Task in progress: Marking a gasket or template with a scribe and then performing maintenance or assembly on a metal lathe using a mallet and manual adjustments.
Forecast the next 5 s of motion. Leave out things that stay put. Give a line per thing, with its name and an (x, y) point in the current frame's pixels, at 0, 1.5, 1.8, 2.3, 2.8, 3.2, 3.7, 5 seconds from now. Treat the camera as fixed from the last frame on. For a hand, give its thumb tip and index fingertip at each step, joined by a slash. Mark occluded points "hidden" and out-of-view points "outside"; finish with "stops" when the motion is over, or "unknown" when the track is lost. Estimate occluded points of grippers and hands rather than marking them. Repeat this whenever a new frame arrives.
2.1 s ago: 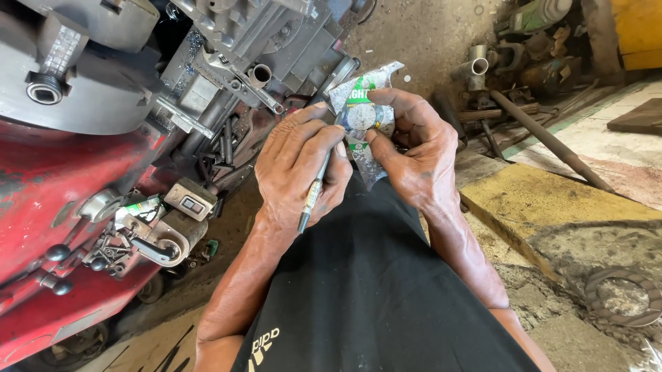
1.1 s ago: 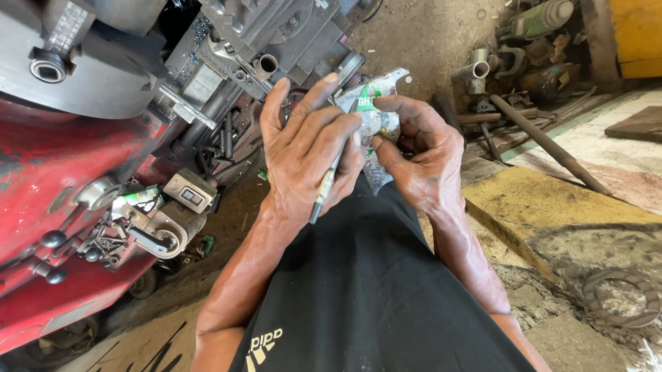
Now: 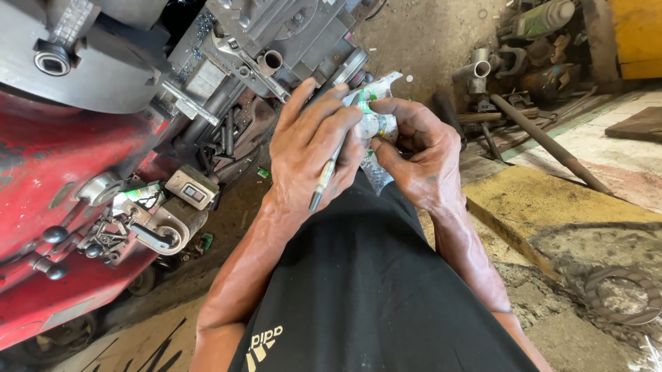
flat silver metal plate with a scalloped edge: (374, 124) (383, 108) (386, 105) (381, 108) (375, 128) (383, 107) (403, 47) (474, 27)
small green printed cardboard gasket template: (374, 120) (382, 105) (386, 103) (379, 110) (372, 125) (360, 101) (372, 48) (451, 58)
slim pen-like scribe: (325, 174) (321, 159) (323, 167) (312, 138) (304, 96) (283, 77) (292, 66) (362, 108)
left hand: (357, 125)/(358, 114) (349, 118)/(357, 119) (354, 127)/(359, 133) (347, 94)/(348, 74) (362, 111)/(363, 85) (344, 86)/(328, 55) (350, 43)/(321, 22) (430, 88)/(397, 77)
right hand: (376, 140)/(374, 110) (391, 122)/(392, 89) (392, 118)/(397, 83) (389, 127)/(388, 93) (380, 138)/(389, 107) (512, 81)/(449, 54) (409, 100)/(418, 89) (437, 64)/(480, 42)

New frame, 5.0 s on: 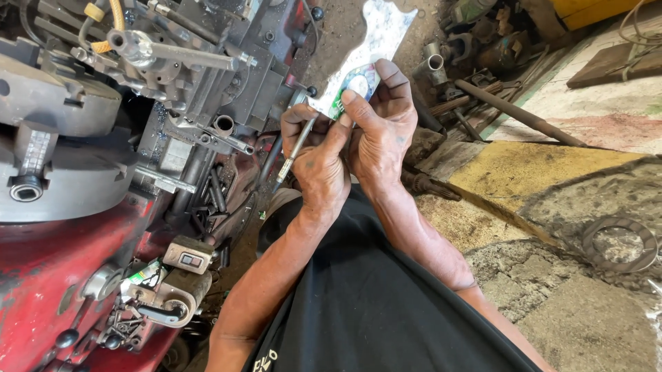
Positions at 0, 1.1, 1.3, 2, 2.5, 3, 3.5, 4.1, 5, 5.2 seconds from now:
flat silver metal plate with a scalloped edge: (364, 60) (343, 90) (338, 87) (329, 79) stops
small green printed cardboard gasket template: (356, 89) (352, 122) (347, 121) (343, 112) (349, 116) (352, 119) stops
slim pen-like scribe: (294, 153) (277, 136) (271, 134) (270, 144) (272, 178) (312, 187) (327, 174) (328, 158) (332, 161) (328, 167)
left hand: (346, 119)/(316, 118) (331, 120)/(302, 102) (328, 118)/(295, 102) (322, 115)/(288, 102) (298, 140)/(283, 120) (331, 138)/(336, 131) (336, 131)/(342, 125) (341, 126)/(344, 116) (349, 128)/(351, 117) (342, 137)/(345, 125)
right hand: (347, 97)/(379, 68) (335, 136)/(381, 95) (332, 135)/(353, 98) (324, 129)/(347, 86) (332, 135)/(354, 87) (333, 141)/(354, 94) (336, 137)/(354, 101) (336, 136)/(353, 98) (336, 140)/(352, 102) (337, 142)/(356, 105)

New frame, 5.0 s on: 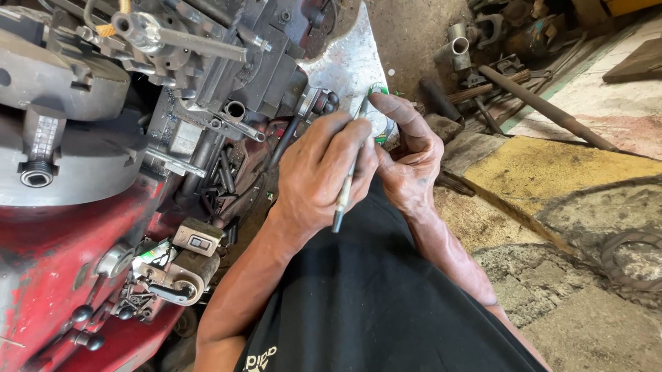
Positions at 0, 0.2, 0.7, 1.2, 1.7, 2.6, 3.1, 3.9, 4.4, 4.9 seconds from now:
slim pen-like scribe: (349, 170) (344, 177) (344, 175) (343, 170) (326, 189) (339, 198) (349, 208) (352, 216) (327, 198) (329, 192)
left hand: (369, 135)/(372, 124) (361, 146)/(366, 133) (363, 140)/(367, 131) (360, 135)/(366, 124) (344, 155)/(348, 148) (352, 169)/(357, 156) (364, 181)/(368, 171) (358, 185)/(366, 180) (350, 159)/(350, 159) (347, 150)/(355, 149)

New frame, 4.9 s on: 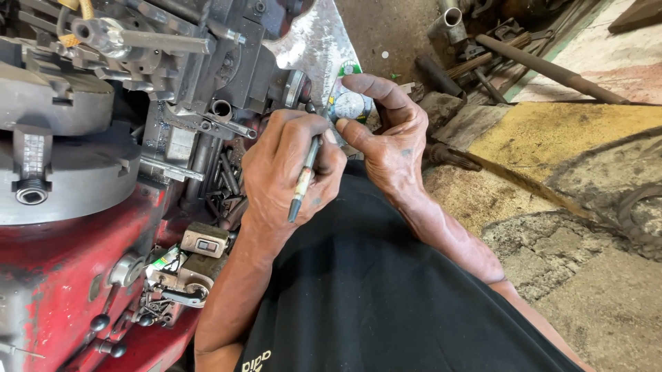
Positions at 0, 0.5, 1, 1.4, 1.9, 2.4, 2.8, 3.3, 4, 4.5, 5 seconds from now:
flat silver metal plate with a scalloped edge: (321, 58) (320, 60) (316, 67) (311, 82) (287, 99) (288, 96) (237, 94) (215, 105) (216, 158) (222, 203) (204, 298)
small green printed cardboard gasket template: (349, 102) (351, 103) (355, 111) (347, 111) (324, 120) (329, 128) (410, 81) (409, 76) (400, 70) (372, 116) (97, 215)
slim pen-like scribe: (305, 174) (316, 160) (322, 152) (249, 142) (245, 145) (243, 139) (196, 145) (188, 174) (191, 223) (203, 249) (200, 336)
left hand: (318, 129)/(326, 126) (332, 121)/(335, 117) (340, 107)/(343, 96) (277, 110)/(292, 106) (262, 97)/(279, 107) (256, 94)/(268, 76) (196, 97)/(219, 89) (174, 122)/(211, 129) (174, 183)/(163, 139) (178, 205)/(189, 186) (170, 317)/(193, 297)
right hand: (329, 121)/(347, 83) (335, 123)/(346, 88) (331, 129)/(344, 100) (336, 133)/(343, 104) (316, 104)/(329, 53) (321, 112)/(329, 104) (408, 54)/(412, 36) (395, 53)/(393, 46) (377, 60)/(372, 53) (351, 119)/(345, 107) outside

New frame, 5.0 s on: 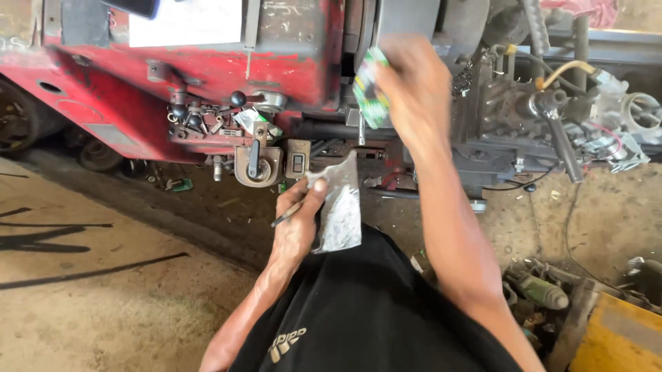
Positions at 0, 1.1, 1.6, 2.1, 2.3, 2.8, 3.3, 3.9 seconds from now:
flat silver metal plate with a scalloped edge: (339, 205) (392, 178) (411, 195) (478, 240) (512, 255) (516, 223) (537, 220) (549, 251)
small green printed cardboard gasket template: (370, 88) outside outside hidden hidden hidden hidden hidden
slim pen-like scribe: (291, 211) (356, 186) hidden hidden hidden hidden hidden hidden
left hand: (318, 181)/(322, 190) (380, 173)/(384, 161) unknown
right hand: (372, 58)/(378, 54) (377, 204)/(388, 178) (391, 209)/(402, 184) (462, 242)/(469, 228) (496, 254)/(501, 242) (512, 246)/(528, 222) (538, 250)/(541, 222) (544, 277)/(547, 244)

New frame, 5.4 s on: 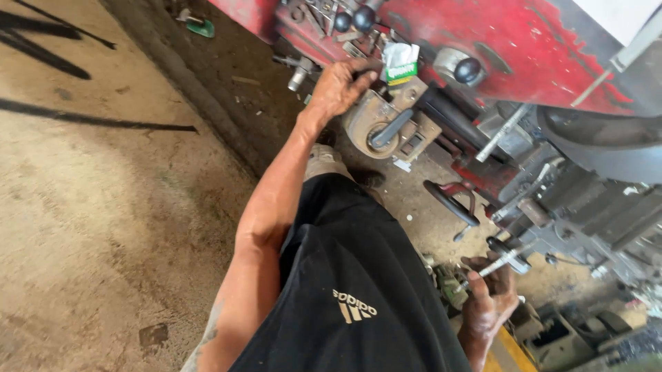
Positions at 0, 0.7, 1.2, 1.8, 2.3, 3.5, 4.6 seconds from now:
flat silver metal plate with a scalloped edge: (496, 265) (491, 264) (487, 256) (479, 253) (482, 254) (521, 319) (545, 295)
torn green and white cigarette pack: (399, 63) (358, 71) (295, 82) (316, 78) (373, 42) (418, 88) hidden
left hand: (375, 76)/(383, 67) (339, 73)/(341, 66) (274, 90)/(275, 95) (293, 85)/(296, 88) (355, 42)/(356, 29) (358, 168)/(336, 166) (501, 280)/(529, 265)
right hand: (475, 270)/(488, 254) (467, 268)/(482, 255) (462, 264)/(477, 247) (454, 262)/(471, 243) (457, 264)/(474, 243) (508, 340)/(528, 317) (518, 303)/(567, 295)

